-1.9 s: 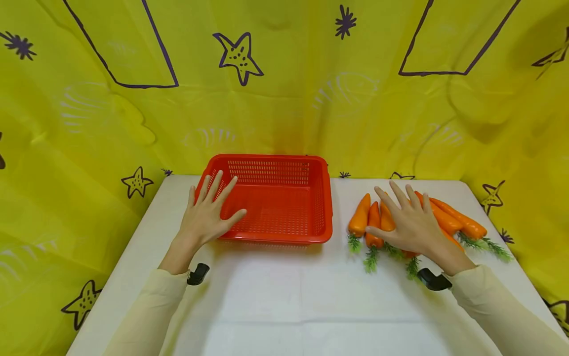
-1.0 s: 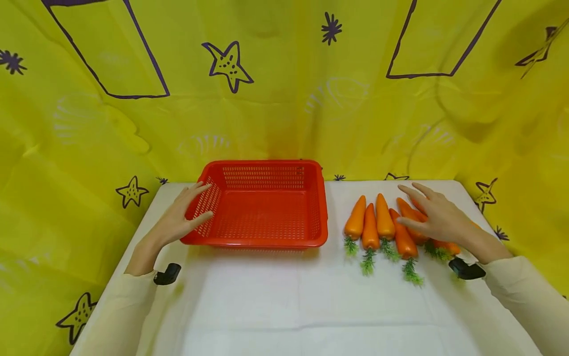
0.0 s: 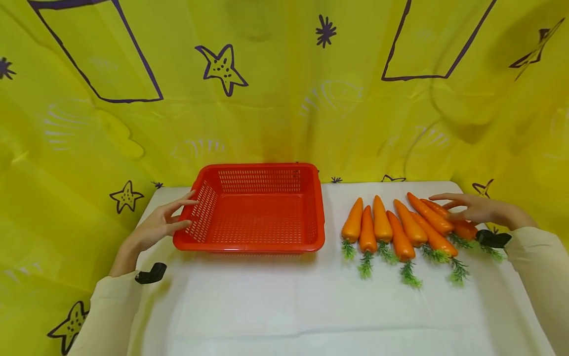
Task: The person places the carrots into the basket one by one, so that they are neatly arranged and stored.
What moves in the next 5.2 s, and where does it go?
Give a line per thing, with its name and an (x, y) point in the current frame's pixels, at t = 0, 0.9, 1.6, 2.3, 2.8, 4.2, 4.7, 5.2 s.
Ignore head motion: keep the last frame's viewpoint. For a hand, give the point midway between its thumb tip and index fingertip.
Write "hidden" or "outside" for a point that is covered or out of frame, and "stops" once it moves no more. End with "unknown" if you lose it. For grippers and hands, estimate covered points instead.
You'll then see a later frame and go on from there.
orange toy carrot: (456, 223) (456, 225) (461, 221) (451, 191) (427, 184) (262, 190) (230, 205) (224, 213)
right hand: (440, 209) (453, 213) (458, 208) (454, 175) (430, 169) (260, 177) (227, 194) (221, 203)

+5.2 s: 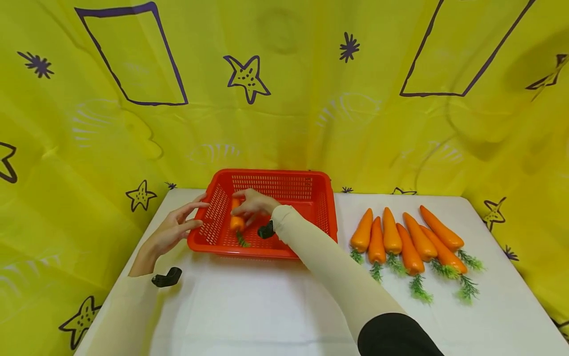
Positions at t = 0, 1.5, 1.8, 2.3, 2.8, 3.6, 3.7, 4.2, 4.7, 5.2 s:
right hand: (235, 206) (239, 207) (254, 204) (307, 193) (379, 189) (447, 196) (449, 200) (446, 219) (442, 224) (442, 225)

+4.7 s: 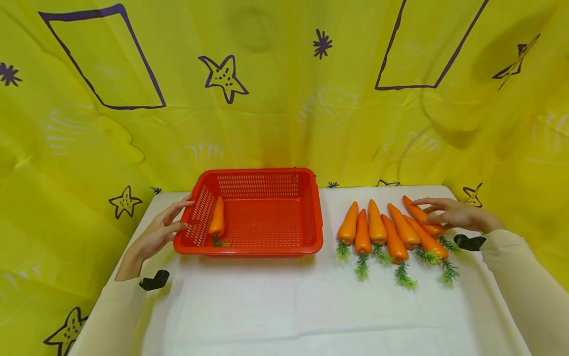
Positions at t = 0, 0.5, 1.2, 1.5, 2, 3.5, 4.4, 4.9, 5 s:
orange toy carrot: (424, 218) (425, 218) (425, 217) (426, 207) (420, 191) (276, 188) (236, 212) (231, 218) (230, 217)
right hand: (423, 213) (423, 214) (422, 211) (422, 201) (417, 184) (271, 184) (233, 208) (227, 212) (228, 213)

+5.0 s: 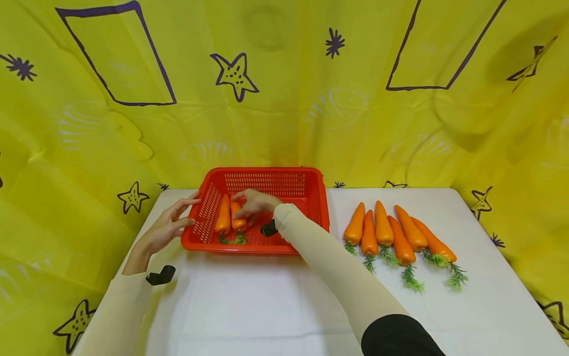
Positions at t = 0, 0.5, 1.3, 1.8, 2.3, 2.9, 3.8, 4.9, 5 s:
right hand: (235, 211) (234, 210) (245, 210) (273, 200) (331, 195) (399, 198) (432, 220) (432, 233) (432, 233)

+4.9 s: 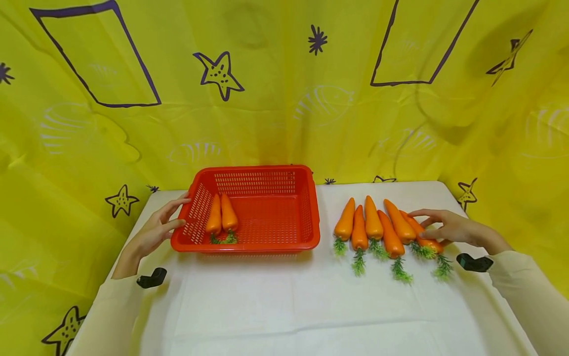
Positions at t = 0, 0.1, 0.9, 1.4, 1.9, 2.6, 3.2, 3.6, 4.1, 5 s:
orange toy carrot: (424, 235) (424, 235) (425, 236) (435, 214) (434, 197) (377, 171) (299, 176) (269, 191) (249, 205) (241, 215)
right hand: (420, 226) (420, 226) (420, 226) (431, 206) (431, 188) (373, 161) (294, 167) (264, 182) (246, 198) (238, 208)

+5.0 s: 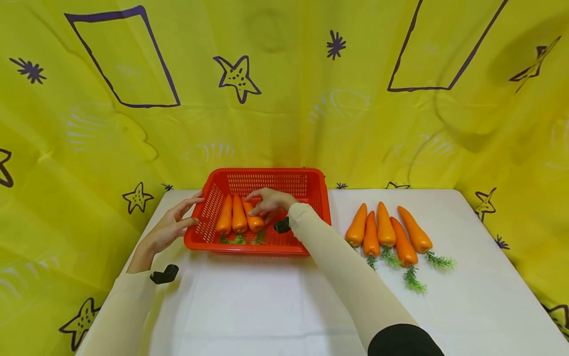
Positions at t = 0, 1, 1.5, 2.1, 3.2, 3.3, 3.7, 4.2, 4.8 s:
right hand: (250, 209) (255, 208) (263, 204) (320, 188) (405, 196) (407, 199) (412, 213) (412, 221) (411, 222)

